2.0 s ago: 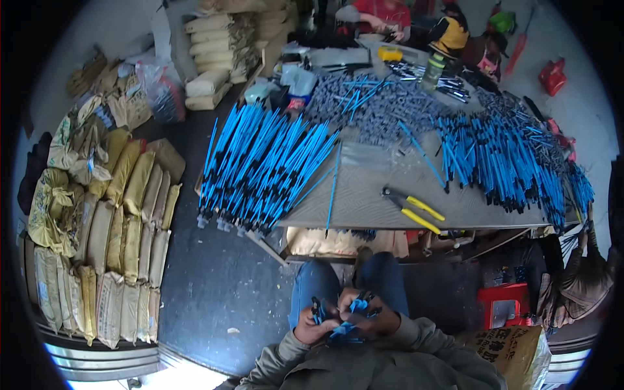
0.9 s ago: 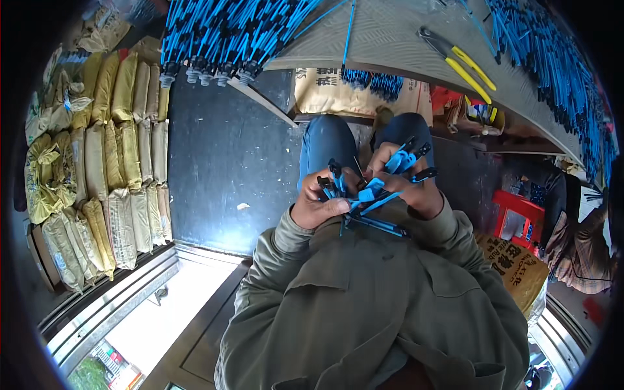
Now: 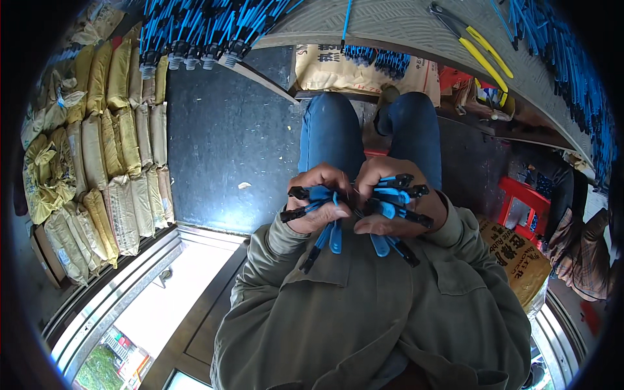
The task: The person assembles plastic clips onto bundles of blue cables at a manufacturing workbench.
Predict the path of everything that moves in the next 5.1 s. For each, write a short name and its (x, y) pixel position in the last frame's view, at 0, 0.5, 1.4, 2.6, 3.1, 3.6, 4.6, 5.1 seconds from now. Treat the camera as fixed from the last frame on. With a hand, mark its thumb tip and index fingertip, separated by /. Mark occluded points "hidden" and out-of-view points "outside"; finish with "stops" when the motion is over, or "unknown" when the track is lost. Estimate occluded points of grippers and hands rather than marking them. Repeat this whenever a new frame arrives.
bundle of blue ribs with black tips: (357, 211) (348, 207) (356, 196) (329, 163) (367, 171) (370, 207) (365, 202) (363, 193)
grey plastic tube with notched hub: hidden hidden hidden hidden (379, 120) (382, 215) (384, 154) (369, 184)
left hand: (345, 200)/(343, 197) (335, 196)/(341, 197) (357, 209)/(350, 182) (319, 174)/(333, 157) (356, 194)/(368, 165) (362, 216)/(367, 185) (357, 210)/(361, 179) (358, 210)/(357, 177)
right hand: (362, 222)/(368, 200) (362, 221)/(368, 193) (365, 204)/(370, 168) outside (411, 94)/(396, 82) (396, 189)/(384, 185) (412, 152)/(412, 134) (427, 183)/(399, 130)

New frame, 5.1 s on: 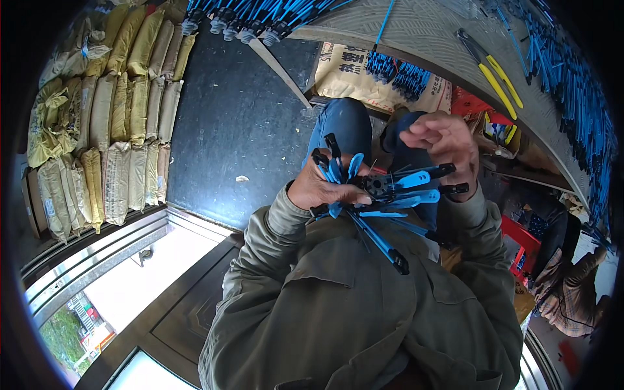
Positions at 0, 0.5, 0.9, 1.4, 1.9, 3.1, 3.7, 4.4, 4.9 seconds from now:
bundle of blue ribs with black tips: (371, 193) (382, 208) (380, 206) (375, 211) (373, 208) (364, 240) (364, 244) (375, 201) (378, 171)
grey plastic tube with notched hub: (378, 185) (388, 204) (384, 200) (383, 207) (377, 200) (375, 234) (372, 239) (383, 197) (376, 175)
left hand: (363, 208)/(368, 176) (375, 214)/(375, 197) (376, 212)/(371, 192) (367, 221)/(362, 199) (368, 216)/(368, 187) (349, 224)/(355, 220) (352, 240)/(349, 225) (368, 180)/(374, 169) (359, 195)/(356, 154)
right hand: (439, 185)/(419, 133) (414, 220)/(397, 178) (396, 200)/(384, 186) (390, 201)/(385, 196) (381, 224)/(390, 176) (377, 253)/(383, 223) (376, 256)/(380, 228) (377, 217)/(390, 190) (367, 187)/(389, 176)

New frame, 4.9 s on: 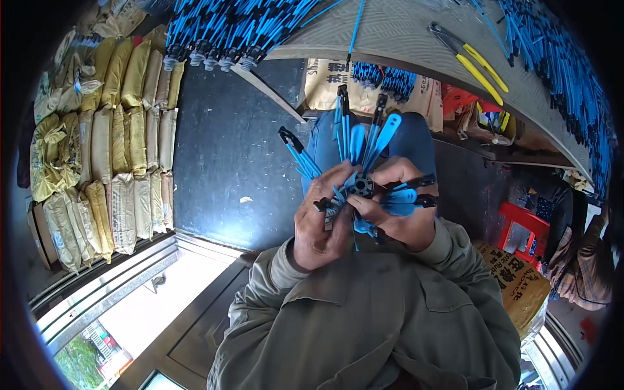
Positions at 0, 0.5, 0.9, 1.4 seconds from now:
bundle of blue ribs with black tips: (363, 181) (379, 187) (377, 193) (353, 220)
grey plastic tube with notched hub: (362, 185) (380, 190) (383, 195) (352, 216)
left hand: (349, 207)/(339, 168) (367, 205)/(369, 174) (369, 206)/(372, 179) (356, 239)/(360, 202)
right hand: (354, 199)/(374, 185) (373, 208)/(391, 188) (369, 211)/(389, 189) (398, 235)/(382, 211)

